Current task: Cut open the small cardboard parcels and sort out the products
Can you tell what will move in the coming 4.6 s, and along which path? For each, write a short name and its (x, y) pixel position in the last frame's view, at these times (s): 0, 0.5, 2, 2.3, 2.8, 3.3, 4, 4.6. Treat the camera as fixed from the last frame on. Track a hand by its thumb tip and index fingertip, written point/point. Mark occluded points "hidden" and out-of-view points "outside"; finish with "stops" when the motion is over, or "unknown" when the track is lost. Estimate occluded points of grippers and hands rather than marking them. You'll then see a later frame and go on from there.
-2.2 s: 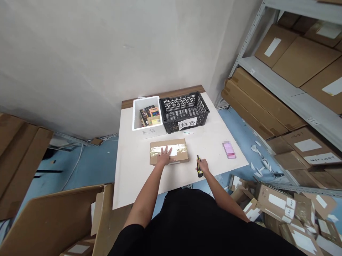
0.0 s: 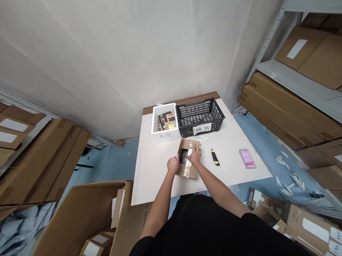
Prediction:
small green product box: hidden (193, 160) (193, 160) (193, 164) (193, 157) (190, 154) (184, 149) (176, 149)
left hand: (177, 155)/(177, 161) (172, 155)/(171, 159) (187, 183)/(185, 168) (193, 177)/(189, 170) (194, 172)/(190, 173) (195, 174)/(190, 174) (195, 174)/(191, 173) (189, 173)/(185, 173)
right hand: (186, 154)/(195, 143) (198, 150)/(200, 142) (193, 148)/(194, 138) (191, 158)/(190, 150) (196, 170)/(195, 156) (194, 170)/(194, 153) (190, 152)/(188, 148) (183, 149)/(180, 145)

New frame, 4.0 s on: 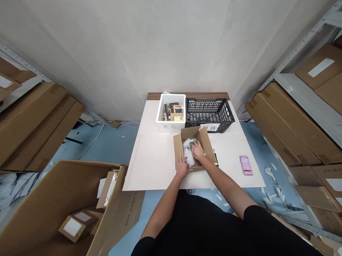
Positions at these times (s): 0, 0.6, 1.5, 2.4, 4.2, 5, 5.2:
taped cardboard parcel with white packing: (192, 151) (188, 150) (156, 156) stops
small green product box: (192, 145) (188, 144) (191, 152) (195, 151) (195, 156) (199, 159) (199, 159)
left hand: (194, 171)/(190, 170) (187, 169)/(183, 168) (154, 159)/(155, 157) (195, 159)/(191, 145) (196, 161)/(191, 141) (207, 132)/(192, 110) (209, 133)/(191, 110)
right hand: (192, 149)/(191, 145) (188, 145)/(185, 140) (189, 154)/(189, 143) (198, 145)/(198, 144) (207, 131)/(209, 125) (202, 147)/(209, 124) (202, 149)/(209, 124)

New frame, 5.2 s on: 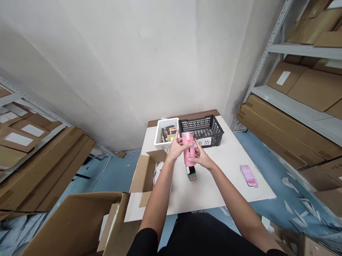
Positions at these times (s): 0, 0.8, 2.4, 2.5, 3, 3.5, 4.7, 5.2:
pink bottle: (189, 149) (190, 149) (193, 156) (194, 158) (198, 160) (192, 163) hidden hidden
left hand: (191, 145)/(177, 129) (191, 144)/(179, 132) (193, 148)/(184, 135) (194, 150)/(185, 137) (192, 172)/(191, 162) unknown
right hand: (188, 160)/(194, 138) (188, 159)/(197, 140) (193, 159)/(198, 143) (194, 156)/(198, 141) (195, 154)/(198, 147) (191, 158)/(195, 152) (196, 178)/(196, 172) (196, 176)/(197, 169)

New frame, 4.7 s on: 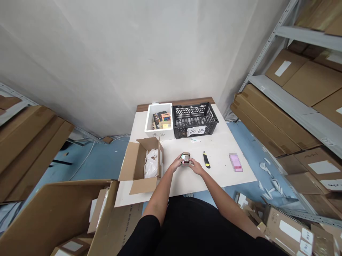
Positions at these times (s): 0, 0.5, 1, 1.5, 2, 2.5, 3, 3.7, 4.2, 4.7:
taped cardboard parcel with white packing: (144, 164) (144, 164) (144, 164) (144, 164) (144, 164) (144, 164) (144, 164) (150, 168) (156, 163) (191, 143)
small green product box: (185, 159) (185, 160) (184, 161) (183, 139) (181, 117) (178, 123) (179, 122) stops
left hand: (184, 161)/(185, 155) (183, 162)/(183, 157) (184, 163)/(183, 157) (178, 144)/(179, 136) (176, 120)/(177, 112) (178, 123)/(177, 117) (171, 126)/(168, 116) (142, 178)/(143, 168) (149, 181)/(149, 181) (179, 167)/(180, 167)
right hand: (188, 165)/(188, 160) (188, 164)/(189, 157) (185, 163)/(187, 158) (181, 141)/(183, 137) (179, 118)/(180, 114) (179, 122)/(177, 119) unknown

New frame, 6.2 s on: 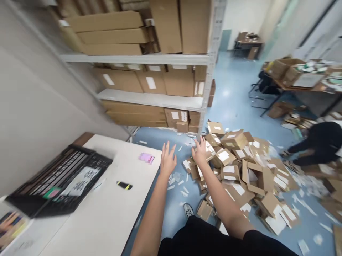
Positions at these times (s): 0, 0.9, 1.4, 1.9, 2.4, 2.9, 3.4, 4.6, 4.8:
right hand: (194, 148)/(193, 140) outside unknown

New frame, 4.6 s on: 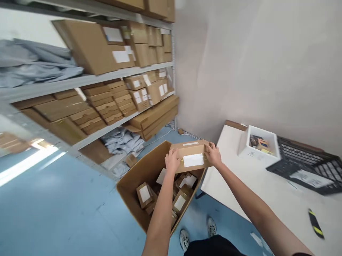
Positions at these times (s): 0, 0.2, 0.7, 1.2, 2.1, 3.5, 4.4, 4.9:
black and yellow utility knife: (316, 224) (316, 224) (316, 224) (316, 224) (316, 224) (314, 202) (280, 166) (282, 170)
taped cardboard parcel with white label: (191, 156) (215, 162) (262, 184) (259, 176) (272, 182) (269, 181) (274, 185) (274, 185)
left hand: (180, 158)/(179, 148) (202, 160)/(203, 150) (255, 174)/(254, 164) (268, 179)/(254, 167) (276, 182)/(275, 166) (275, 181)/(273, 163) (278, 184)/(275, 165) (277, 184)/(275, 165)
right hand: (207, 152)/(205, 145) (233, 160)/(231, 153) (286, 187)/(288, 179) (284, 180)/(288, 177) (308, 200)/(313, 193) (320, 202)/(314, 198) (285, 173)/(281, 162) (286, 177)/(283, 167)

